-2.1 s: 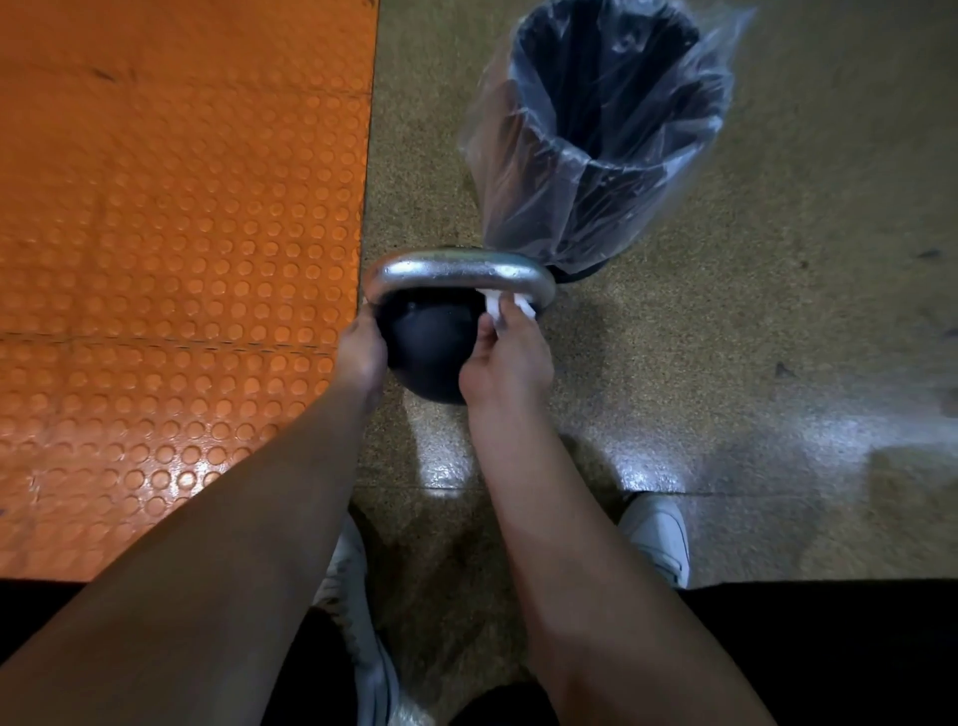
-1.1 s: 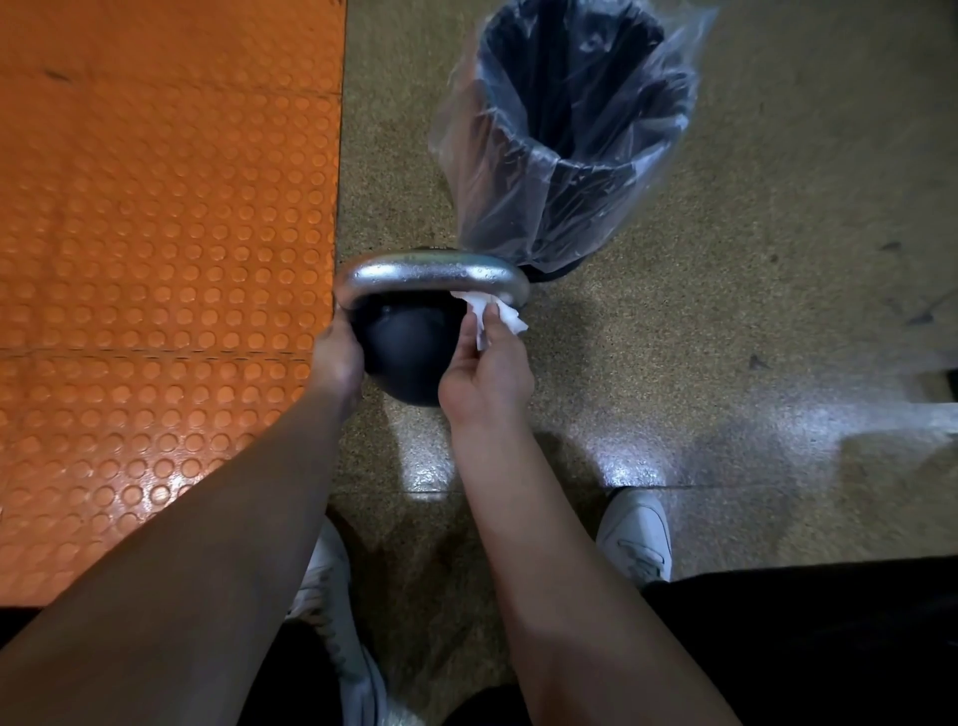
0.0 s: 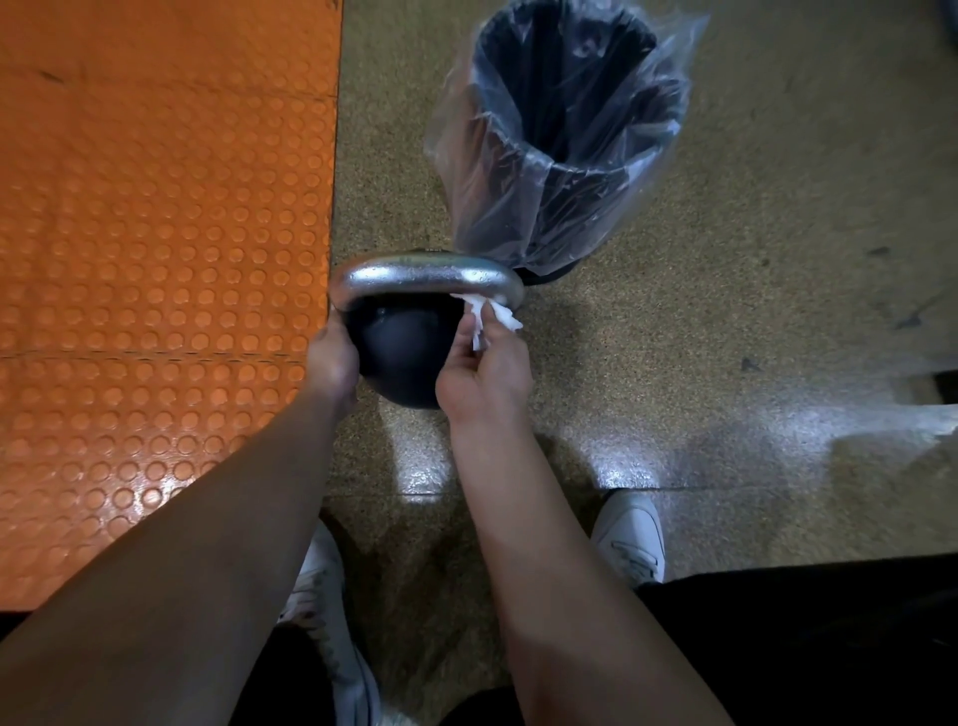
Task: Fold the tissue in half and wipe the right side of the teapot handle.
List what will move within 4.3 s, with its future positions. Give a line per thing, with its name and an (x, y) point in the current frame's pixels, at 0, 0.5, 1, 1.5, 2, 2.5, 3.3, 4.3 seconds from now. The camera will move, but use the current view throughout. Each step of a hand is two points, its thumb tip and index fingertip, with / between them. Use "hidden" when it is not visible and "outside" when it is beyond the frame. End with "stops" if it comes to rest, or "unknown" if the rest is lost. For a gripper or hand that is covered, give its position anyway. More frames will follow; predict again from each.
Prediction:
white folded tissue: (485, 313) (487, 313) (488, 312) (574, 230) (505, 242) (498, 243) (486, 240) (492, 246)
right hand: (476, 307)/(475, 305) (477, 307)/(481, 305) (476, 300)/(478, 301) (582, 228)/(581, 200) (533, 233)/(502, 239) (519, 244)/(484, 248) (521, 246)/(477, 245) (523, 255)/(471, 251)

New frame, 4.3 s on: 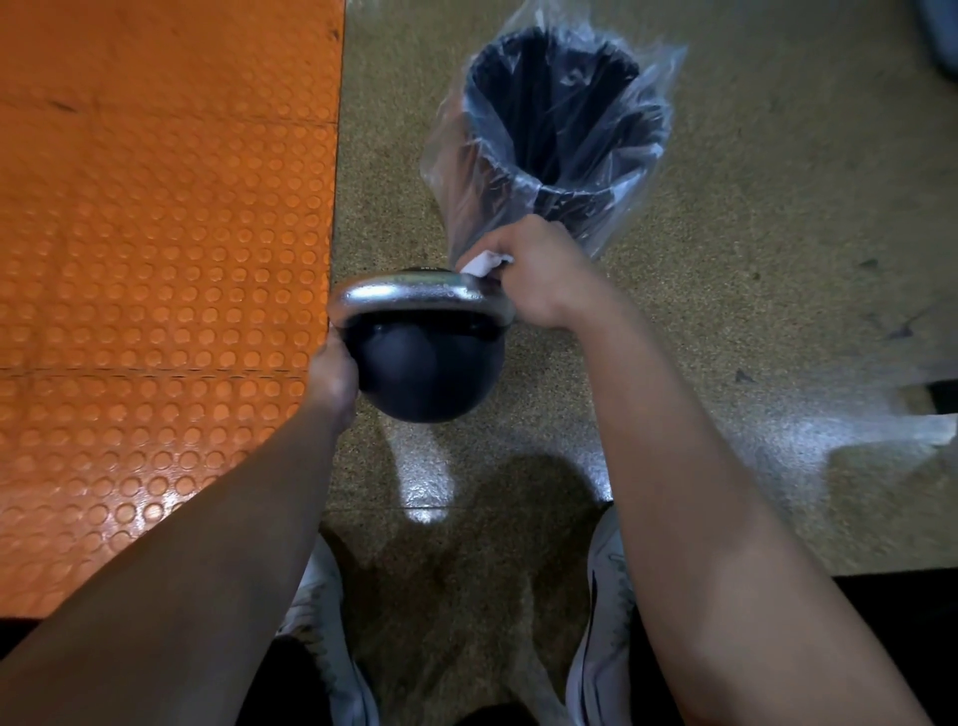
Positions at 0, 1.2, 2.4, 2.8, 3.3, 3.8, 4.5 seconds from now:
white folded tissue: (484, 265) (512, 280) (495, 270) (503, 268) (492, 283) (483, 301) (483, 308)
right hand: (514, 272)/(464, 270) (526, 291)/(487, 279) (515, 275)/(473, 267) (525, 272)/(483, 270) (526, 303)/(482, 260) (515, 337)/(485, 282) (513, 333)/(487, 289)

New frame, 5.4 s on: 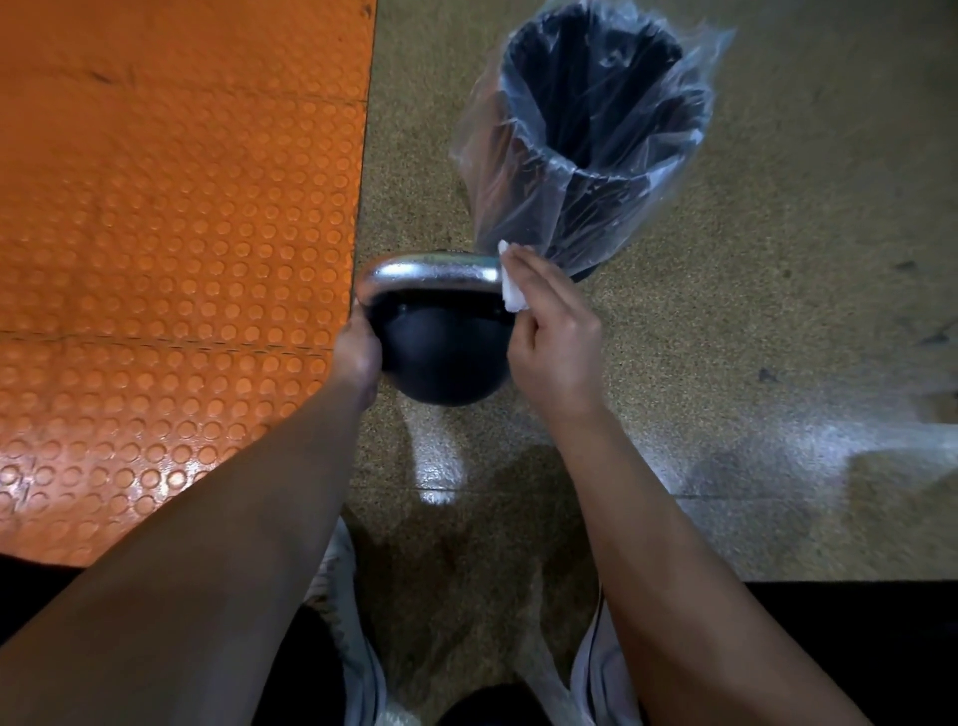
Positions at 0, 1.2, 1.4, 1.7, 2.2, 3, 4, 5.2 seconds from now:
white folded tissue: (510, 281) (511, 302) (510, 288) (511, 299) (505, 317) (493, 311) (510, 311) (486, 313)
right hand: (543, 301)/(517, 250) (530, 330)/(522, 284) (534, 316)/(523, 271) (529, 327)/(524, 283) (518, 343)/(507, 305) (522, 325)/(505, 291) (523, 323)/(518, 299) (482, 303)/(486, 295)

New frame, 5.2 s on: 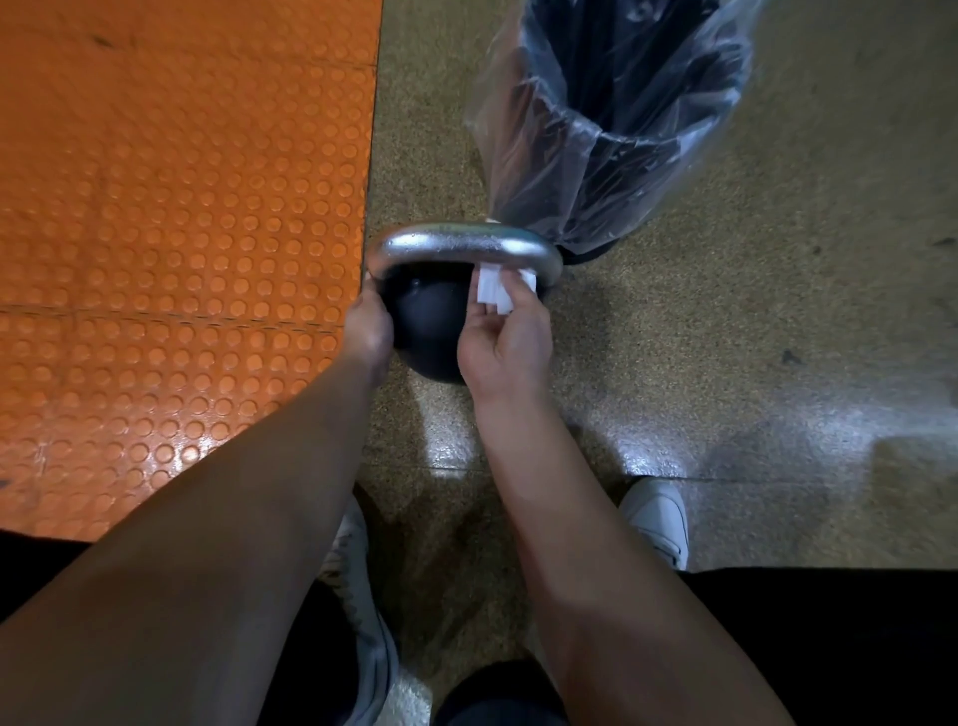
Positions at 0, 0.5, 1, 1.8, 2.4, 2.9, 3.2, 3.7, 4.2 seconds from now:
white folded tissue: (501, 287) (517, 298) (510, 295) (506, 291) (512, 295) (509, 295) (507, 291) (594, 180) (490, 207)
right hand: (498, 277)/(501, 269) (510, 291)/(515, 285) (505, 285)/(506, 279) (500, 280)/(504, 272) (506, 282)/(507, 274) (505, 280)/(508, 276) (500, 278)/(502, 268) (607, 186)/(638, 136) (515, 199)/(472, 220)

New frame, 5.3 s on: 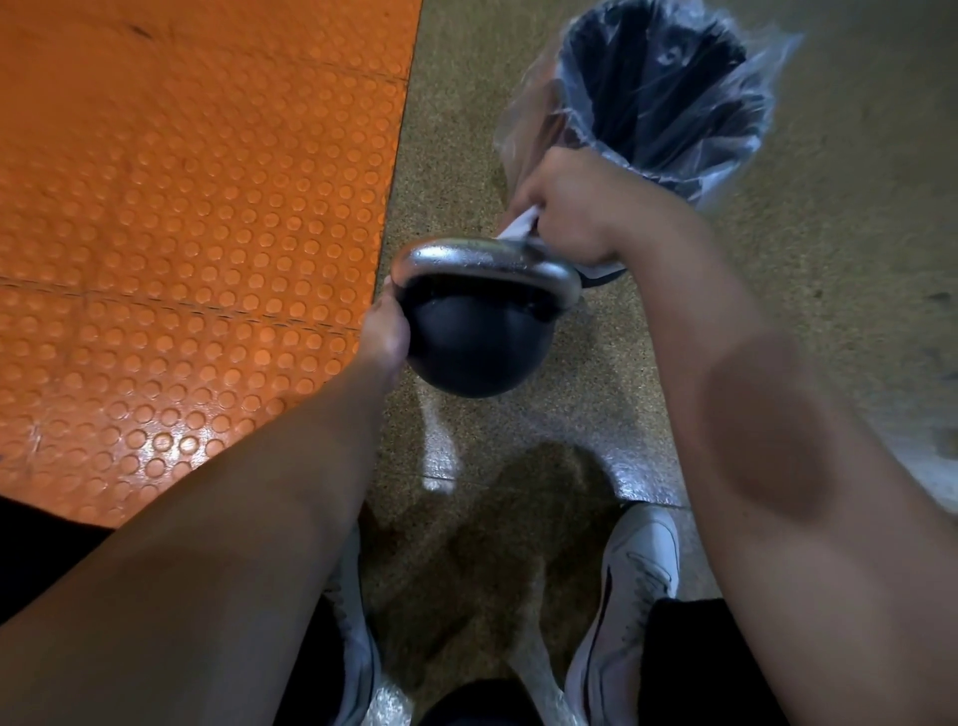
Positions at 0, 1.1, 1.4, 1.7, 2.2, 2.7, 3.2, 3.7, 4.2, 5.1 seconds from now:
white folded tissue: (519, 226) (538, 229) (533, 228) (524, 226) (524, 243) (516, 258) (529, 253) (514, 264) (536, 275) (539, 284)
right hand: (552, 223)/(498, 228) (566, 212)/(527, 222) (564, 214)/(529, 244) (555, 219)/(512, 229) (548, 241)/(514, 238) (537, 259)/(507, 233) (541, 261)/(521, 224) (524, 274)/(507, 243) (546, 293)/(540, 249) (536, 306)/(534, 272)

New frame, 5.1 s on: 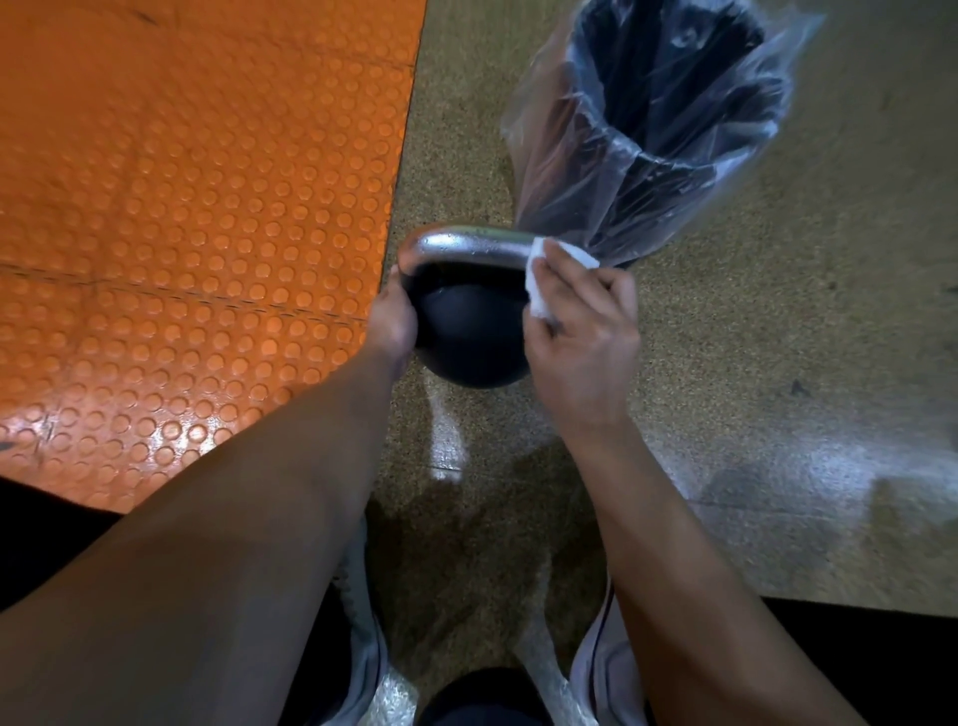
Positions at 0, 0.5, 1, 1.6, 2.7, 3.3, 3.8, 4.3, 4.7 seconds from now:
white folded tissue: (548, 272) (535, 267) (536, 279) (520, 276) (536, 276) (526, 276) (525, 283) (507, 290) (513, 295)
right hand: (545, 295)/(543, 260) (538, 286)/(533, 251) (537, 302)/(532, 269) (520, 298)/(514, 263) (546, 301)/(531, 271) (531, 284)/(520, 271) (533, 290)/(521, 276) (525, 287)/(510, 272) (517, 294)/(518, 275)

